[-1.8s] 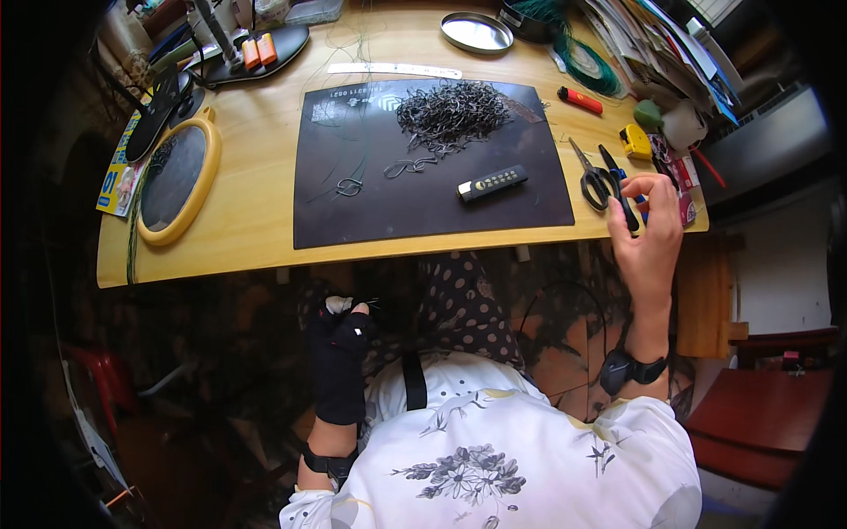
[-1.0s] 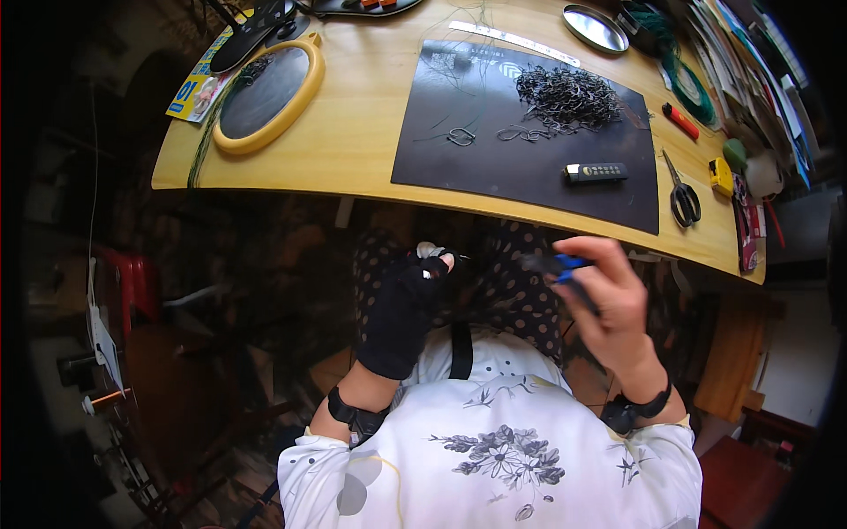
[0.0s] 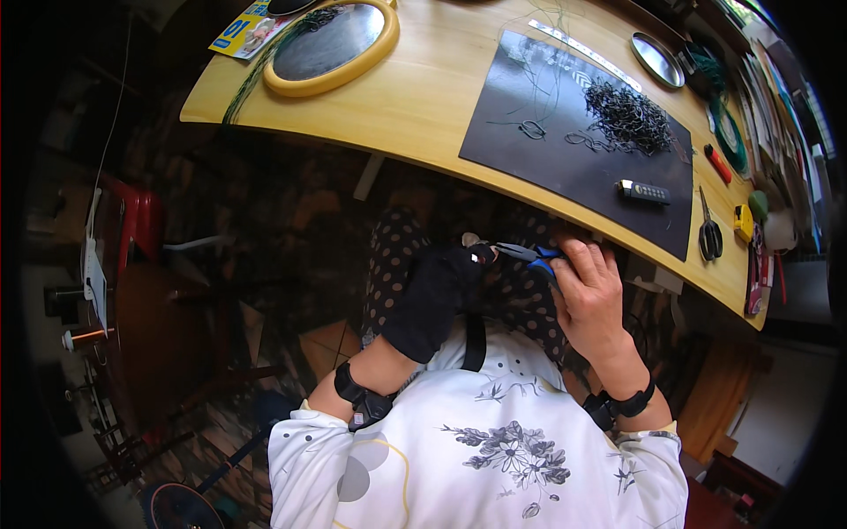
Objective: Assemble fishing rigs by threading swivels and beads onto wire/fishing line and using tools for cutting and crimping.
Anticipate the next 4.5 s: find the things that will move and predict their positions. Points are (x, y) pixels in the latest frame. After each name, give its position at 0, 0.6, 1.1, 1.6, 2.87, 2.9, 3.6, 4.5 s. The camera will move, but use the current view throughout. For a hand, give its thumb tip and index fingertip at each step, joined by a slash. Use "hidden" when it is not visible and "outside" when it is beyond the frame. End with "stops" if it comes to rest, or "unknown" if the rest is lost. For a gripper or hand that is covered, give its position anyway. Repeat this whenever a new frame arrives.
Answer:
blue and black pliers: (541, 259) (555, 263) (527, 283) (523, 293) (534, 281) (533, 280) (530, 276) (537, 282)
fishing hook with line: (498, 249) (491, 262) (485, 274) (475, 277) (496, 252) (495, 251) (502, 247) (509, 248)
left hand: (490, 253)/(497, 263) (494, 279)/(495, 284) (431, 208)/(436, 232) (423, 208)/(434, 226) (483, 261)/(475, 247) (484, 261)/(476, 246) (494, 263)/(491, 256) (494, 271)/(495, 259)
right hand: (559, 281)/(557, 262) (545, 281)/(564, 275) (516, 305)/(541, 299) (517, 311)/(541, 309) (525, 292)/(530, 309) (525, 292)/(530, 308) (543, 269)/(540, 317) (558, 261)/(567, 315)

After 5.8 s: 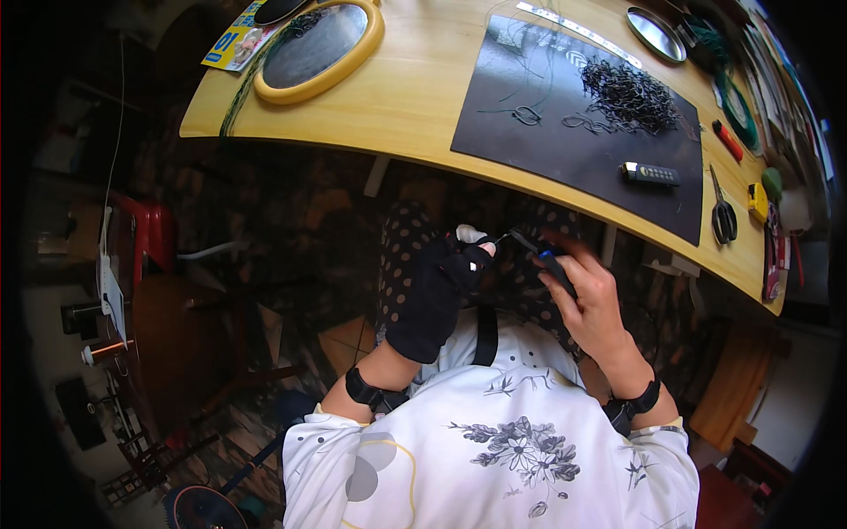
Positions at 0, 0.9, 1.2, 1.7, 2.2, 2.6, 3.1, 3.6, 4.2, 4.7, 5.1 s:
blue and black pliers: (548, 259) (546, 272) (549, 275) (671, 241) (704, 203) stops
black-handled scissors: (721, 210) (721, 210) (721, 210) (721, 210) (721, 196) (722, 197) (571, 294) (541, 271) (601, 270) (731, 226) (732, 223)
fishing hook with line: (503, 238) (509, 252) (507, 252) (494, 246) (504, 249) (514, 247) (515, 246) (511, 255) (504, 247) (510, 251) (515, 254)
left hand: (487, 247)/(488, 248) (494, 265)/(492, 263) (491, 265)/(485, 256) (478, 252)/(468, 245) (489, 253)/(478, 246) (498, 253)/(496, 251) (498, 251)/(496, 254) (501, 259)/(499, 254) (492, 249)/(490, 251) (487, 267)/(494, 252) (494, 261)/(499, 259)
right hand: (546, 278)/(550, 265) (538, 296)/(543, 298) (541, 297)/(541, 308) (657, 265)/(664, 258) (725, 215)/(737, 212) (732, 212)/(734, 190) (575, 311)/(582, 274) (546, 291)/(546, 263) (606, 283)/(605, 249) (738, 231)/(740, 219) (663, 185)/(655, 156)

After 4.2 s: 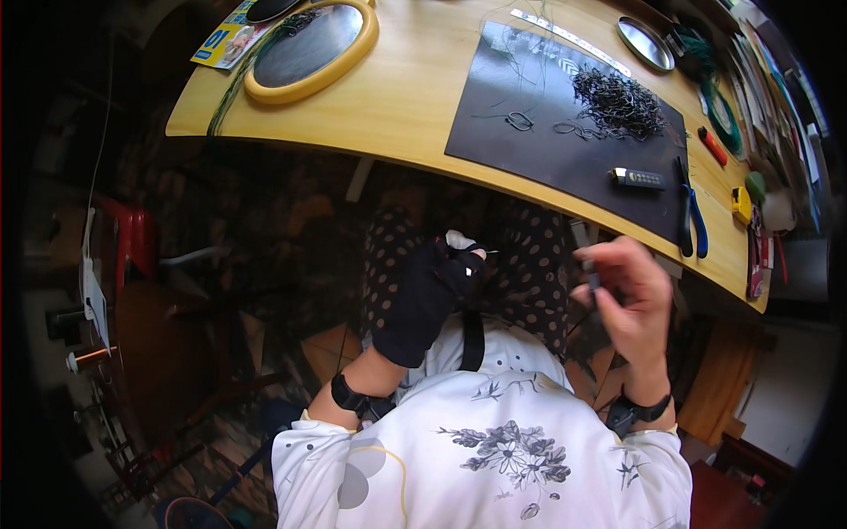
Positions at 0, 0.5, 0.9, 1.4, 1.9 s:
black-handled scissors: (590, 272) (715, 228) stops
black lighter with silver tip: (638, 180) (638, 180) (631, 176) (544, 265) (534, 266)
fishing hook with line: (492, 251) (498, 256) (503, 258) (512, 274) (511, 272)
left hand: (480, 253)/(479, 256) (475, 271)/(482, 256) (482, 265)/(487, 263) stops
right hand: (595, 285)/(594, 252) (722, 233)/(724, 222) (650, 190)/(642, 162) (539, 242)/(530, 272) (533, 244)/(521, 265)

